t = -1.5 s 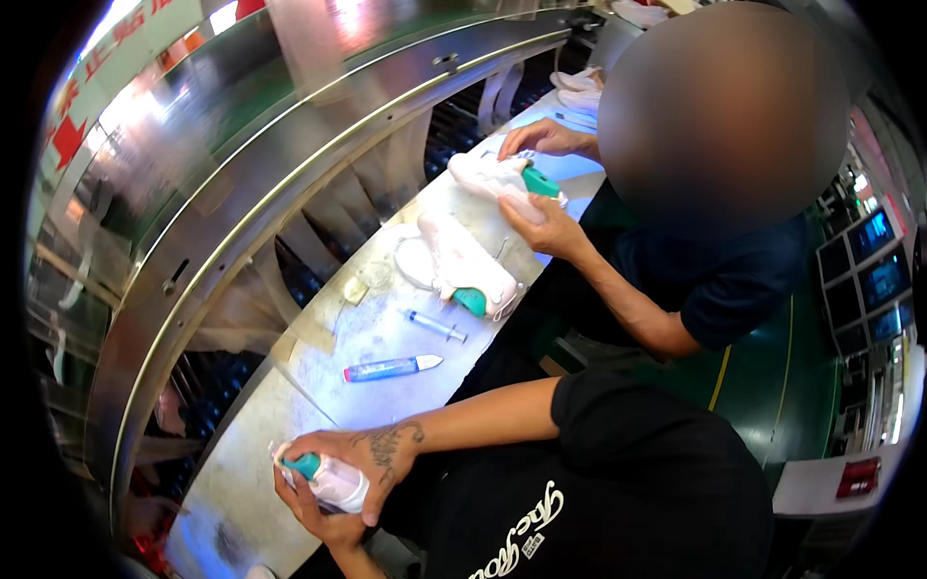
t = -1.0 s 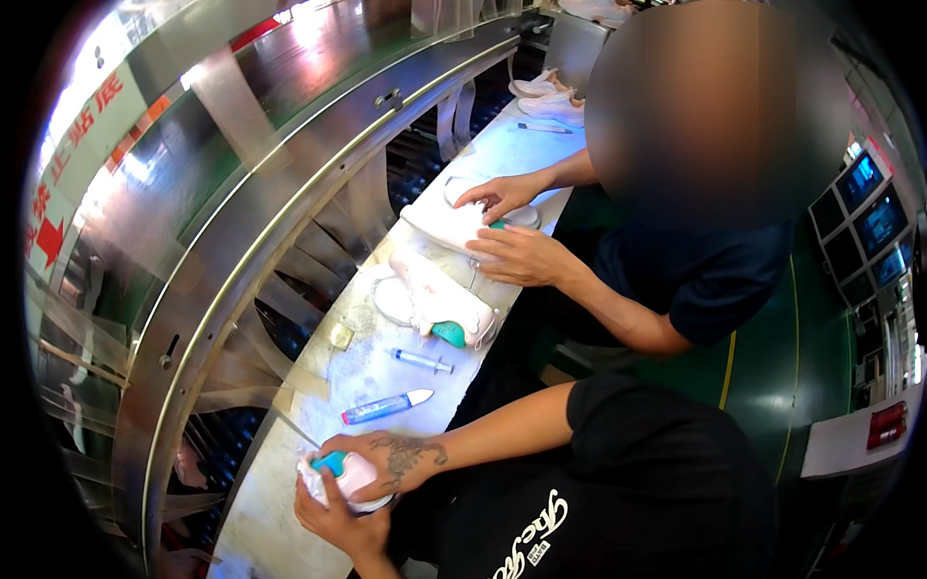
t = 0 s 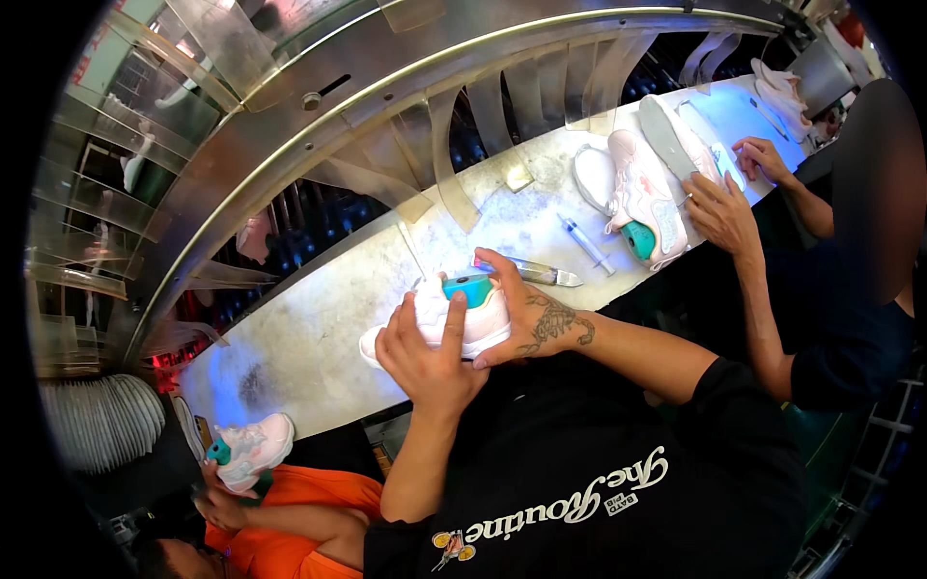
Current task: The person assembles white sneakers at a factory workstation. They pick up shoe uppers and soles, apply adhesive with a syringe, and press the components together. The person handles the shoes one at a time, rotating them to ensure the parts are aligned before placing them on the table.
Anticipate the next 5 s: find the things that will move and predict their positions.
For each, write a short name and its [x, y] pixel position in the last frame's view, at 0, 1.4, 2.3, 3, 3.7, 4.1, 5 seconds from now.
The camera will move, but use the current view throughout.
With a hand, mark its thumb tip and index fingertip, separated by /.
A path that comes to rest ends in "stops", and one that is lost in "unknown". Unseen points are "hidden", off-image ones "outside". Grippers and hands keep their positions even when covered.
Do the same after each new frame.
white and pink sneaker with green last: [439, 318] [431, 351] [434, 343] [391, 336] [369, 347] [399, 348] [371, 357]
white and pink lasted shoe with grey underside: [675, 145] [675, 145] [675, 145] [671, 135] [723, 134] [727, 135] [738, 137]
left hand: [480, 342]/[461, 296] [424, 396]/[386, 303] [390, 391]/[366, 309] [323, 374]/[335, 317] [311, 382]/[330, 338] [339, 394]/[332, 328] [378, 383]/[320, 349]
right hand: [482, 365]/[476, 255] [449, 392]/[407, 300] [498, 318]/[507, 238] [671, 160]/[674, 117] [690, 125]/[704, 104] [492, 326]/[487, 246] [404, 382]/[400, 314]

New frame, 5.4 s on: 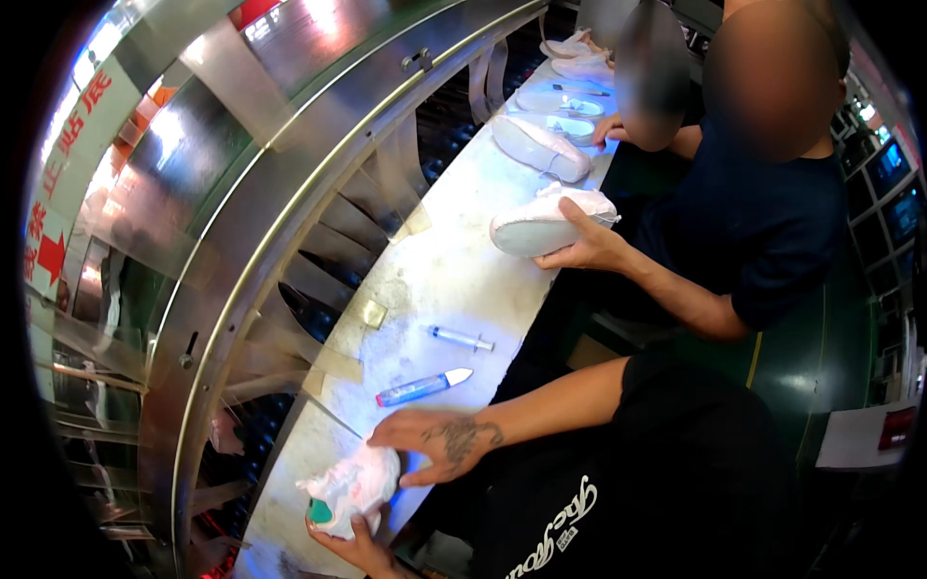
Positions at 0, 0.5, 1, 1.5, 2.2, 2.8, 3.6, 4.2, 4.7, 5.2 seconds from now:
white and pink sneaker with green last: [352, 488] [348, 445] [409, 354] hidden hidden hidden hidden hidden hidden hidden
left hand: [350, 514]/[311, 508] [379, 486]/[325, 496] [393, 484]/[364, 485] [393, 476]/[372, 483] [382, 488]/[362, 492] [389, 497]/[368, 499] [389, 475]/[368, 486] [385, 478]/[365, 488] [386, 489]/[367, 495] [332, 374]/[301, 342]
right hand: [409, 481]/[372, 443] [436, 501]/[385, 424] [471, 372]/[441, 312] outside [464, 210]/[483, 181] [467, 347]/[464, 325] [467, 22]/[513, 1] [421, 57]/[448, 25] [439, 352]/[429, 313] [451, 334]/[440, 307]

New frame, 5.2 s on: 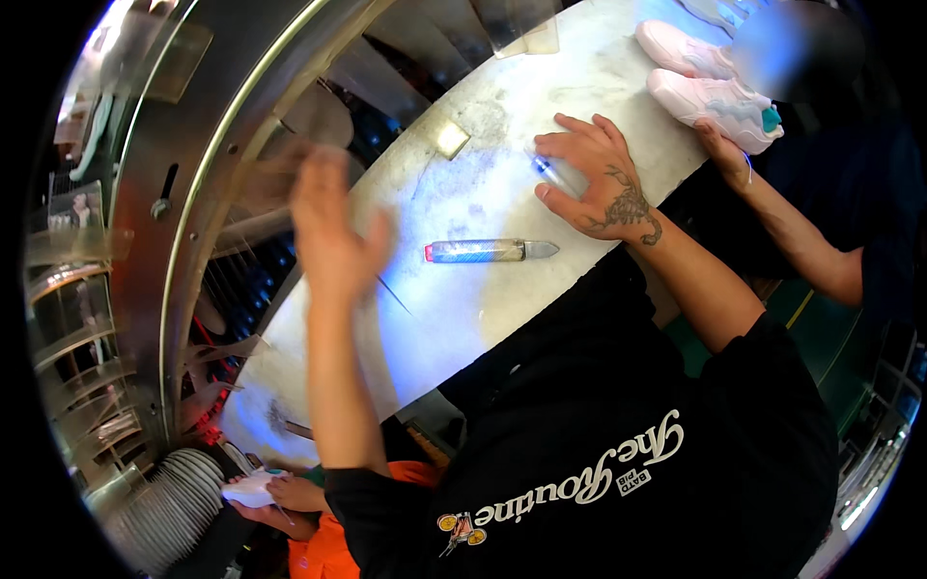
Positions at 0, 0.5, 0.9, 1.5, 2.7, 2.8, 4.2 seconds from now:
white and pink shoe upper on green last: hidden hidden [315, 287] [363, 352] [384, 353] [384, 353] [402, 363]
white shoe sole: hidden hidden hidden [92, 184] [458, 286] [460, 280] [455, 302]
left hand: [377, 201]/[345, 156] [343, 107]/[332, 101] [371, 311]/[303, 297] [416, 380]/[355, 369] [253, 354]/[228, 353] [213, 392]/[197, 393] [382, 319]/[377, 307]
right hand: [546, 191]/[543, 152] [539, 206]/[536, 166] [404, 45]/[382, 19] [135, 232]/[116, 199] [385, 299]/[348, 270] [386, 296]/[349, 266] [423, 300]/[409, 291]

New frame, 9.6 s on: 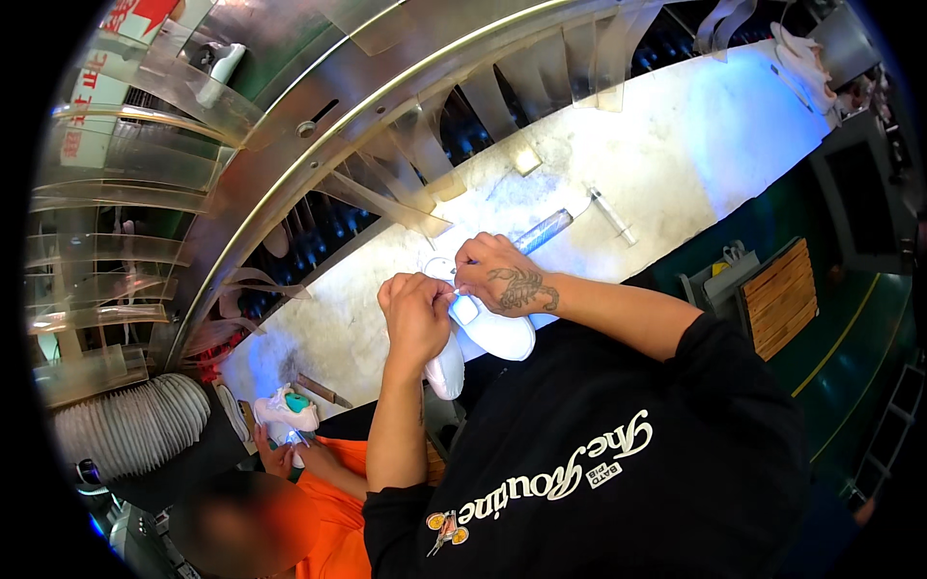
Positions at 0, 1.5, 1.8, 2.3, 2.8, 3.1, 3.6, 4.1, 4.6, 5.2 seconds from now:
white and pink shoe upper on green last: [440, 353] [468, 337] [482, 348] [486, 359] [489, 366] [488, 363] [496, 376] [507, 366] [505, 361] [513, 351]
white shoe sole: [482, 311] [499, 417] [518, 404] [528, 402] [531, 410] [524, 404] [511, 425] [529, 405] [534, 401] [544, 389]
left hand: [449, 297]/[447, 296] [473, 382]/[462, 352] [499, 415]/[480, 399] [509, 410]/[494, 403] [511, 415]/[498, 413] [510, 410]/[478, 407] [526, 415]/[493, 420] [536, 403]/[496, 406] [540, 402]/[502, 402] [548, 388]/[514, 391]
right hand: [466, 293]/[464, 288] [504, 420]/[481, 404] [524, 401]/[518, 384] [523, 403]/[524, 390] [522, 415]/[531, 405] [522, 404]/[531, 375] [533, 408]/[506, 387] [543, 412]/[523, 382] [551, 409]/[526, 379] [545, 399]/[534, 366]

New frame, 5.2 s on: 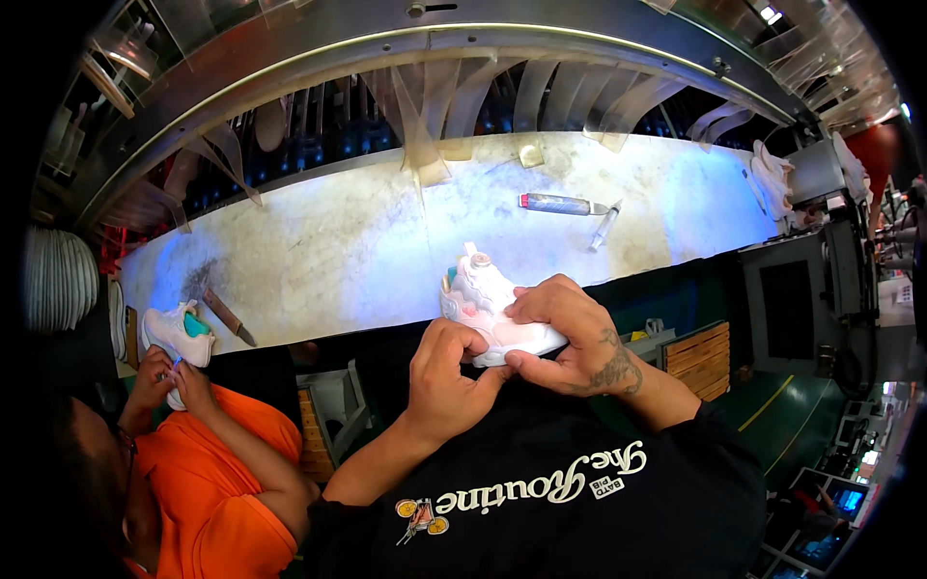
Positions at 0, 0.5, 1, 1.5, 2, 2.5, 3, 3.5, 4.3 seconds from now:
white and pink shoe upper on green last: [492, 303] [492, 299] [492, 302] [515, 303] [523, 308] [470, 319] [469, 324] [468, 325] [440, 315]
white shoe sole: [514, 352] [516, 347] [518, 344] [522, 342] [522, 343] [482, 357] [474, 372] [463, 387] [431, 368]
left hand: [510, 359]/[479, 349] [510, 361]/[482, 353] [499, 356]/[475, 341] [532, 340]/[512, 275] [537, 339]/[507, 277] [476, 372]/[462, 297] [461, 423]/[440, 336] [466, 410]/[449, 354] [444, 384]/[421, 326]
right hand: [515, 361]/[519, 315] [518, 348]/[523, 311] [516, 357]/[521, 321] [536, 347]/[551, 278] [545, 348]/[548, 287] [508, 367]/[510, 314] [472, 407]/[490, 388] [476, 403]/[484, 370] [440, 372]/[449, 343]

